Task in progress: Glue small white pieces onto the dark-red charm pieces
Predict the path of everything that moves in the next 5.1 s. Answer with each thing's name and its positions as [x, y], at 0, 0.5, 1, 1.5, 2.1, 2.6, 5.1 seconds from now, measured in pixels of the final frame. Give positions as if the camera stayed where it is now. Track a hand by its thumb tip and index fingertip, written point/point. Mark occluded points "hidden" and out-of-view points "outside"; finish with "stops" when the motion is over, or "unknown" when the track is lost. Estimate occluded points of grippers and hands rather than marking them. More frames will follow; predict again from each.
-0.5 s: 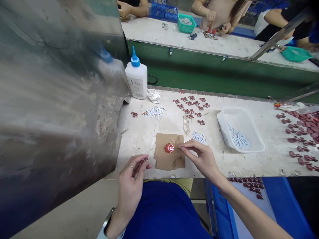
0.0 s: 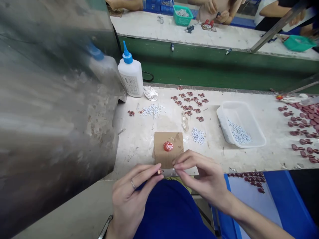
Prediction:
dark-red charm piece: [159, 172] [163, 175] [162, 171] [168, 170] [166, 177] [170, 130] hidden
small white piece: [173, 169] [167, 173] hidden hidden [173, 174] hidden hidden
bunch of dark-red charms: [189, 104] [189, 104] [189, 104] [189, 104] [189, 104] [189, 104] [198, 79]
left hand: [159, 176]/[162, 168] [162, 178]/[165, 174] [161, 176]/[164, 172] [166, 175]/[170, 170] [170, 181]/[171, 173] [149, 176]/[147, 162] unknown
right hand: [177, 171]/[175, 172] [170, 177]/[169, 177] [172, 176]/[166, 174] [179, 177]/[171, 172] [178, 176]/[174, 165] [172, 131]/[170, 130] [194, 90]/[197, 86]

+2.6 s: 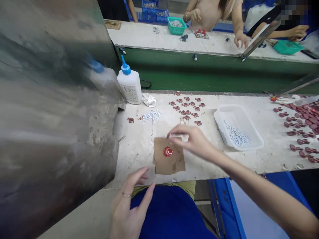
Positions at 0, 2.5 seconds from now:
bunch of dark-red charms: [187, 108] [194, 84]
right hand: [171, 137]/[169, 136] [191, 94]/[194, 91]

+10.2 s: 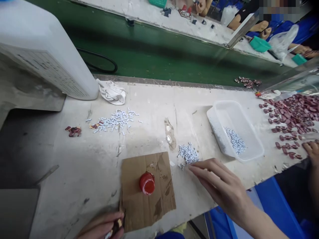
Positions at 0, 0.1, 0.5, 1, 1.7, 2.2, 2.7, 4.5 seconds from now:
dark-red charm piece: hidden hidden [97, 227] [103, 227] outside outside outside [166, 114]
small white piece: hidden hidden [185, 168] [186, 177] [155, 193] [155, 187] outside hidden
right hand: [201, 174]/[187, 171] [196, 176]/[188, 173] [191, 173]/[186, 172] [193, 179]/[188, 182] [164, 193]/[157, 198] [163, 188]/[158, 194] [155, 238]/outside [169, 110]/[169, 112]

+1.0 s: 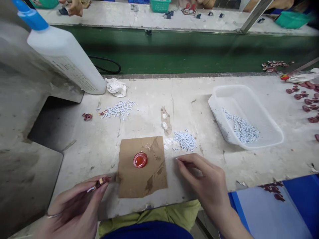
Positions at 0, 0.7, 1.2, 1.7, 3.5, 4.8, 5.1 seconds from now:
dark-red charm piece: [98, 183] [105, 198] [103, 195] [111, 197] [158, 100] stops
small white piece: [176, 159] [141, 164] [143, 161] [120, 193] hidden hidden hidden
left hand: [108, 184]/[96, 185] [112, 196]/[108, 192] [113, 193]/[107, 188] [121, 196]/[118, 192] unknown
right hand: [182, 161]/[178, 163] [149, 165]/[141, 168] [150, 163]/[144, 166] [130, 191]/[114, 204] [163, 98]/[164, 101] [169, 164]/[165, 166] [175, 166]/[168, 166]

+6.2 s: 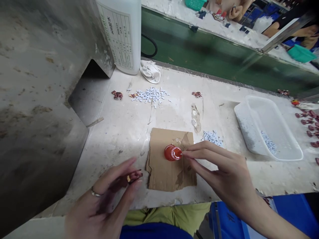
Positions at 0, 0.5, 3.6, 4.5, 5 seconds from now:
dark-red charm piece: [133, 177] [158, 191] [201, 101] stops
dark-red charm piece: hidden hidden hidden [154, 178] [147, 185]
small white piece: [181, 153] [181, 180] hidden hidden hidden
small white piece: hidden hidden [182, 153] [190, 159] [200, 168]
left hand: [137, 180]/[133, 164] [159, 196]/[162, 186] unknown
right hand: [191, 156]/[184, 159] [188, 180]/[188, 188] [190, 155]/[184, 158] [197, 163]/[195, 163] [200, 170]/[201, 172]

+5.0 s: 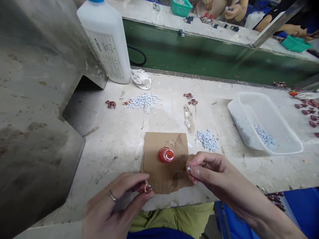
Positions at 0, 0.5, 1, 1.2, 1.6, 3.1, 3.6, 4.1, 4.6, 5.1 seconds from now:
dark-red charm piece: [145, 189] [150, 185] [154, 182] [160, 186] [162, 185] [202, 104] stops
small white piece: [188, 169] [174, 154] [175, 156] [174, 177] [165, 185] hidden hidden hidden hidden hidden
small white piece: hidden hidden hidden hidden hidden [196, 136] [201, 146] [195, 150] [195, 151] [172, 155]
left hand: [148, 187]/[149, 180] [151, 187]/[148, 183] [151, 183]/[153, 177] [156, 187]/[158, 181] [160, 192]/[163, 187] unknown
right hand: [188, 170]/[190, 172] [183, 158]/[175, 158] [184, 161]/[177, 162] [181, 176]/[177, 183] [173, 185]/[168, 193] [202, 139]/[197, 138] [209, 152]/[201, 150] [201, 151]/[195, 153] [201, 155]/[197, 157] [182, 157]/[174, 159]

